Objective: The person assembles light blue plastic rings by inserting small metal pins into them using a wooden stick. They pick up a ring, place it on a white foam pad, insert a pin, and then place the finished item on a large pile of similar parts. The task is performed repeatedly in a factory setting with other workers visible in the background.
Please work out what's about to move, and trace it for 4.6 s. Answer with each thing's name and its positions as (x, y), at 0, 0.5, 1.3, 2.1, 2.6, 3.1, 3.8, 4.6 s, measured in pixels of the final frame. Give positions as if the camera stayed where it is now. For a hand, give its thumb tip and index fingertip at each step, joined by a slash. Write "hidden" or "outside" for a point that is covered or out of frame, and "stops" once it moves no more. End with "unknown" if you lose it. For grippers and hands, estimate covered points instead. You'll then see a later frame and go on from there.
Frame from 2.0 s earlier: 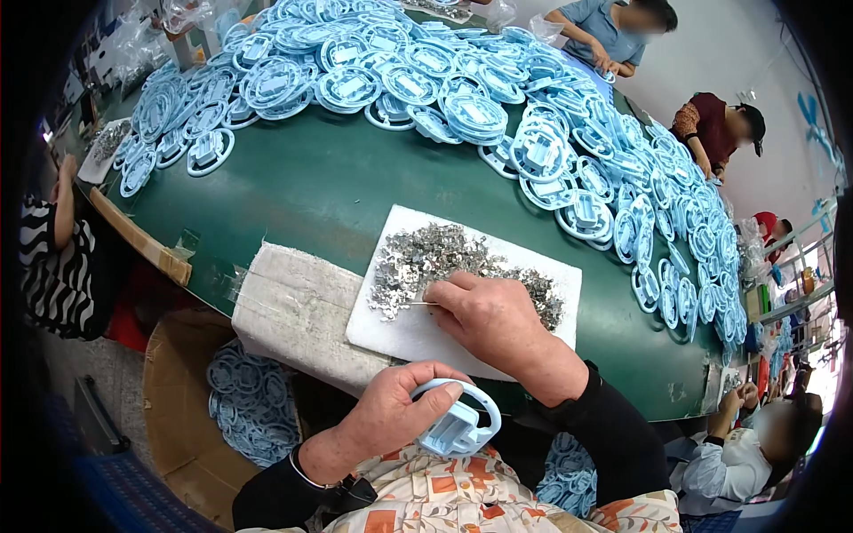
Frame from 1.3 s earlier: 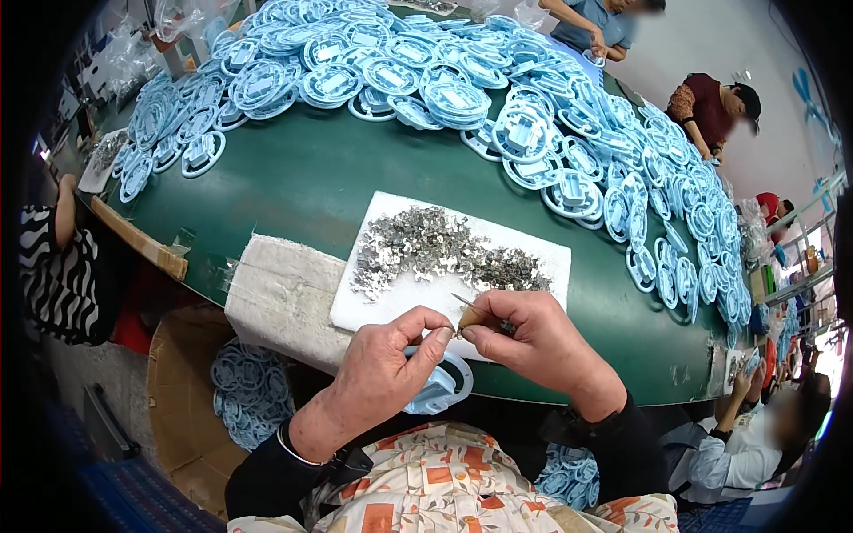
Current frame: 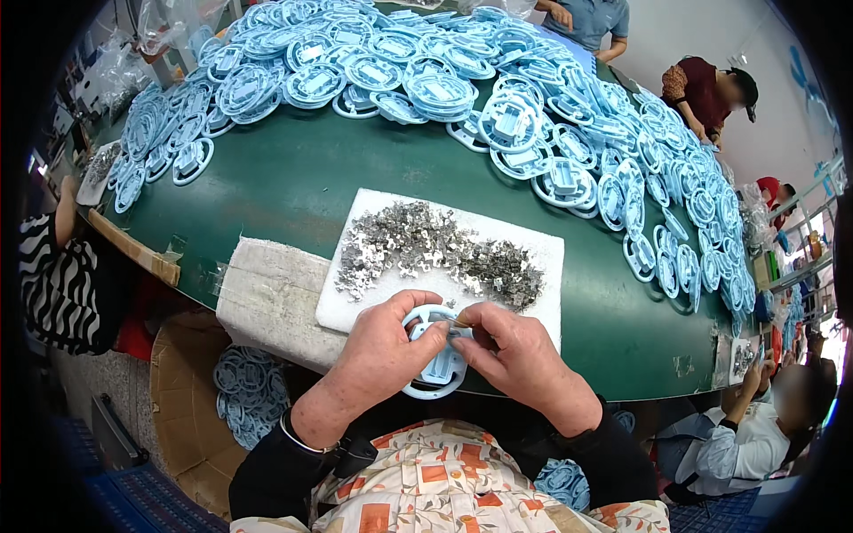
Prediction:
light blue plastic ring: (435, 353) (436, 356) (461, 376) (416, 350) (448, 366) (421, 391) (444, 392) (445, 389)
thin metal pick tool: (460, 328) (468, 327) (481, 325) hidden hidden (440, 304) (480, 304) (492, 308)
left hand: (440, 326)/(438, 307) (427, 313)/(432, 307) (441, 350)/(460, 311) (410, 321)/(436, 297) (411, 371)/(409, 325) (416, 358)/(428, 352) (451, 328)/(460, 325) (462, 335)/(464, 333)
right hand: (464, 343)/(468, 331) (482, 358)/(462, 331) (485, 344)/(482, 350) (444, 403)/(428, 350) (493, 397)/(490, 385) (462, 316)/(459, 304) (476, 320)/(479, 309) (483, 333)/(482, 328)

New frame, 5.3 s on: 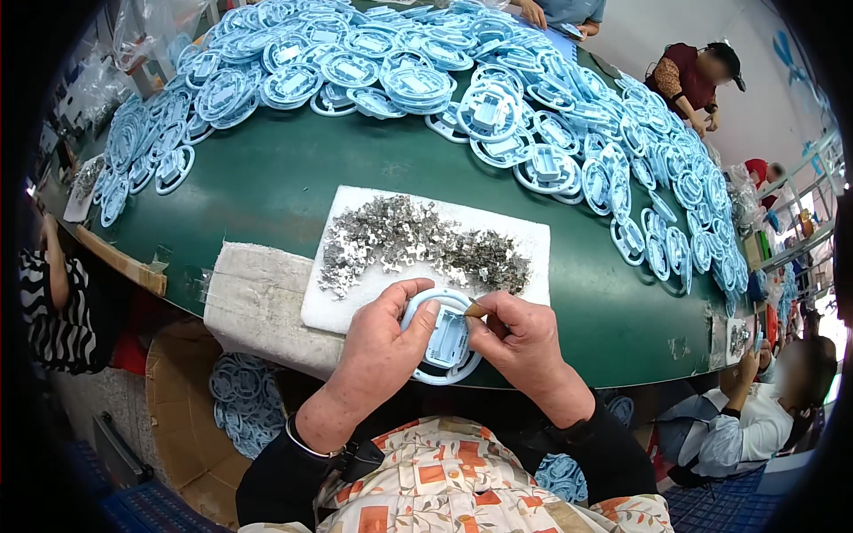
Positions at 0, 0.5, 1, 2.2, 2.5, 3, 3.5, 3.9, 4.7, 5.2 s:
light blue plastic ring: (443, 337) (444, 338) (450, 354) (419, 365) (415, 396) (379, 411) (384, 380) (414, 342) (422, 346) (421, 347)
thin metal pick tool: (476, 305) (476, 314) (488, 286) (429, 295) (411, 297) (378, 299) (386, 276) (426, 316) (425, 321) hidden
left hand: (432, 307)/(429, 288) (434, 308)/(427, 289) (436, 330)/(439, 297) (412, 335)/(445, 322) (397, 377)/(410, 335) (363, 393)/(380, 354) (357, 364)/(372, 326) (396, 310)/(403, 293) stops
right hand: (471, 325)/(475, 317) (477, 324)/(478, 310) (479, 317)/(475, 329) (446, 331)/(459, 327) (417, 312)/(410, 299) (389, 309)/(385, 297) (398, 302)/(402, 295) (443, 334)/(444, 322) (447, 341)/(431, 313) (463, 344)/(440, 318)

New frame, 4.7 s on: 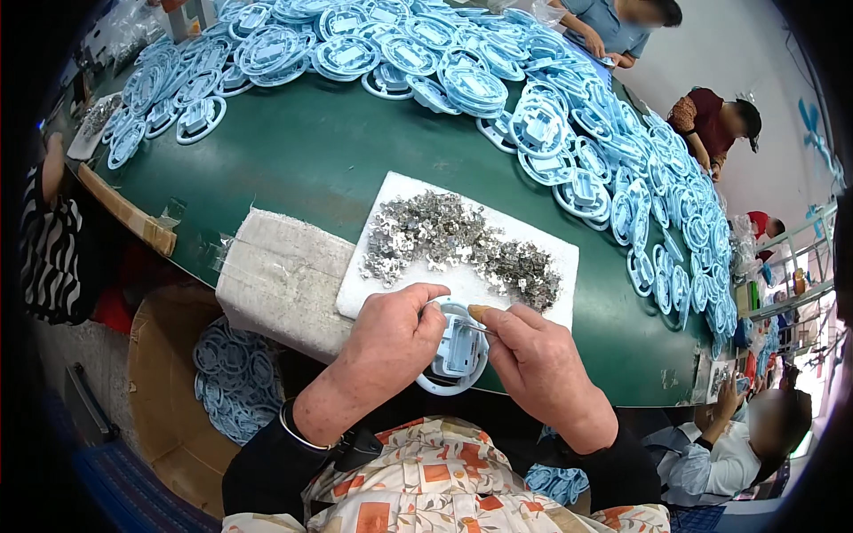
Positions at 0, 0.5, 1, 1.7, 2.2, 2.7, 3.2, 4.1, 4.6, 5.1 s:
light blue plastic ring: (453, 348) (452, 348) (451, 348) (470, 364) (446, 357) (428, 370) (225, 402) hidden hidden hidden
light blue plastic ring: hidden hidden hidden hidden hidden hidden hidden hidden (503, 128) (539, 340)
thin metal pick tool: (467, 324) hidden hidden (511, 309) (535, 312) (508, 308) hidden hidden hidden (599, 316)
stack of light blue plastic rings: (473, 87) (473, 87) (473, 87) (473, 87) (473, 87) (473, 87) (473, 87) (467, 112) (481, 146) (471, 136)
left hand: (436, 306)/(440, 294) (432, 305)/(436, 295) (433, 304)/(437, 293) (445, 322)/(464, 307) (453, 340)/(479, 322) (431, 350)/(479, 341) (196, 384)/(201, 373) (496, 130)/(484, 94) (537, 123)/(514, 105) (554, 280)/(566, 320)
right hand: (485, 345)/(475, 317) (496, 350)/(480, 322) (506, 353)/(493, 334) (513, 336)/(497, 337) (514, 343)/(500, 333) (478, 353)/(493, 356) (525, 368)/(530, 371) (515, 384)/(525, 388) (527, 377)/(529, 375) (575, 325)/(563, 312)

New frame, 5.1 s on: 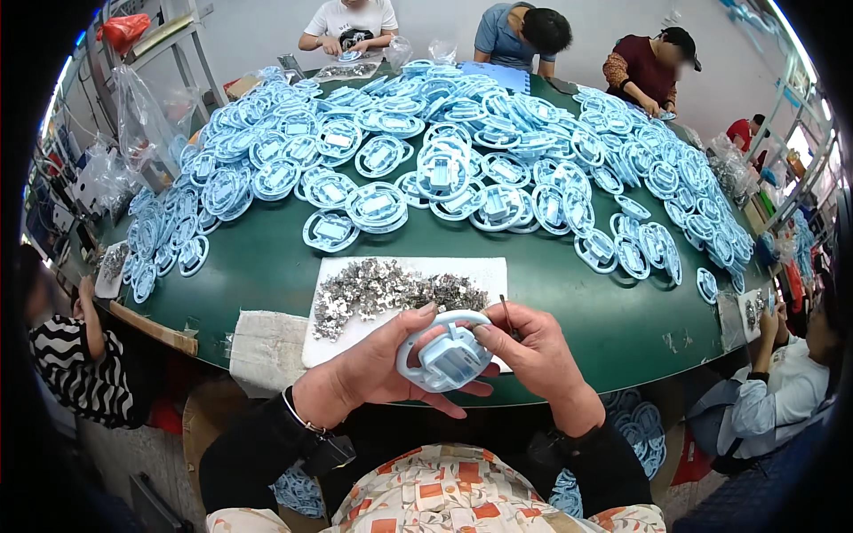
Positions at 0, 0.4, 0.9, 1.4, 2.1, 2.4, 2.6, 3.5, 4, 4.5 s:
light blue plastic ring: (448, 352) (455, 341) (445, 402) (402, 414) (422, 422) (413, 427) (414, 404) (423, 385) (418, 372) (417, 376)
thin metal pick tool: (507, 314) (518, 315) (485, 357) (363, 331) hidden hidden hidden hidden hidden hidden
small metal clip: hidden hidden hidden hidden (427, 365) (424, 371) (414, 348) (420, 342) (447, 343) hidden
left hand: (427, 300)/(482, 328) (409, 329)/(434, 324) (441, 389)/(449, 377) (394, 395)/(409, 381) (411, 363)/(437, 372) (415, 364)/(434, 375) (403, 354)/(418, 361) (412, 342)/(419, 351) (412, 345)/(419, 339) (408, 346)/(414, 335)
right hand: (478, 330)/(472, 322) (492, 328)/(483, 334) (460, 370)/(465, 367) (389, 327)/(377, 319) (441, 358)/(434, 354) (435, 364)/(424, 356) (429, 351)/(428, 343) (423, 340)/(422, 343) (452, 341)/(452, 345) (440, 361)/(444, 352)

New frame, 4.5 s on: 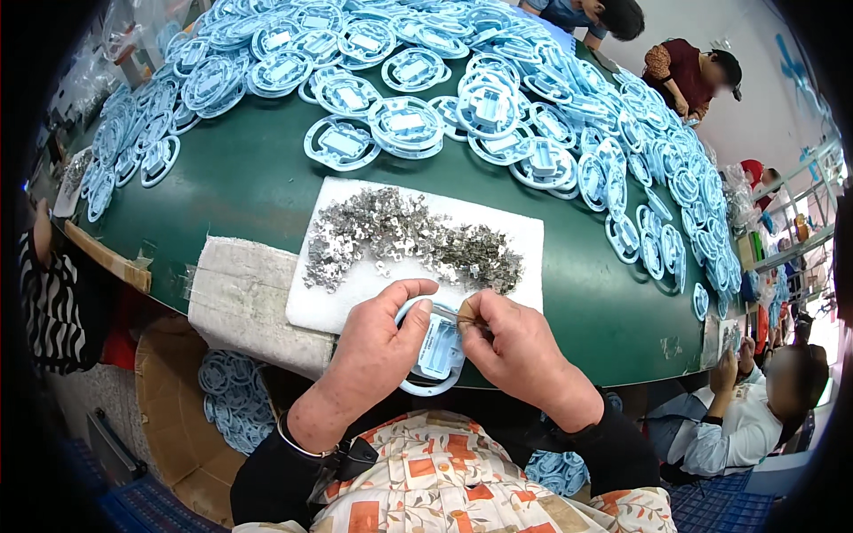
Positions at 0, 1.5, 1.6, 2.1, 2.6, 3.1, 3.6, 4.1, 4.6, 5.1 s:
light blue plastic ring: (431, 346) (433, 348) (434, 348) (434, 346) (452, 364) (410, 339) (428, 336) (457, 391) (426, 369) (438, 361)
thin metal pick tool: hidden hidden hidden hidden hidden hidden hidden hidden (432, 277) (477, 285)
left hand: (426, 308)/(431, 294) (417, 301)/(427, 294) (419, 303)/(427, 294) (418, 304)/(425, 292) (433, 324)/(450, 299) (409, 313)/(457, 300) (424, 317)/(449, 289) (461, 371)/(461, 352) (421, 332)/(425, 335) (449, 311)/(444, 301)
right hand: (462, 332)/(469, 322) (487, 346)/(456, 319) (486, 346)/(456, 320) (488, 343)/(463, 322) (480, 326)/(466, 322) (477, 356)/(463, 321) (455, 399)/(451, 355) (496, 376)/(483, 366) (452, 288)/(457, 279) (472, 309)/(474, 299)

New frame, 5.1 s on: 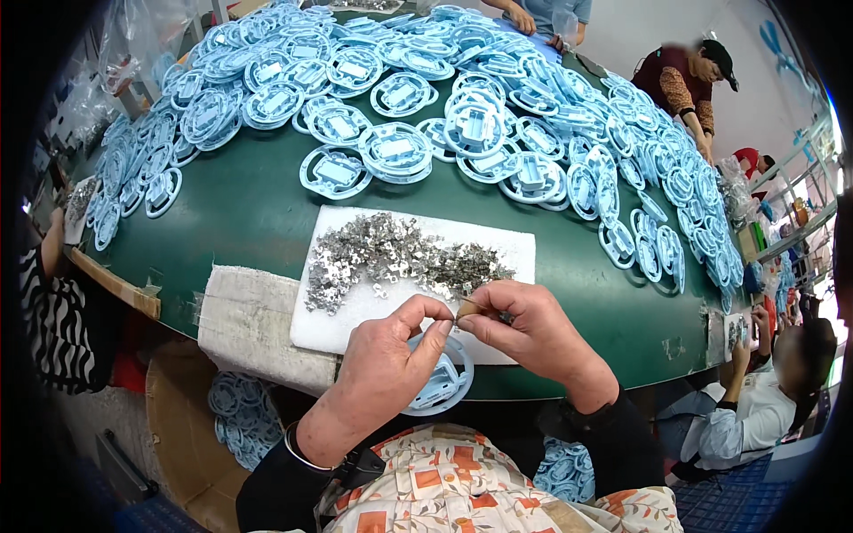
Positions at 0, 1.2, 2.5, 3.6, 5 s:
light blue plastic ring: (436, 376) (444, 364) (418, 376) (374, 401) (399, 359)
thin metal pick tool: (469, 301) (465, 339) (479, 337) (337, 323) hidden
left hand: (444, 328)/(439, 318) (429, 325)/(441, 315) (415, 347)/(450, 352) (353, 386)/(368, 356) (371, 316)/(382, 307)
right hand: (465, 325)/(468, 315) (471, 353)/(481, 344) (450, 356)/(451, 334) (362, 323)/(351, 306) (427, 367)/(409, 330)

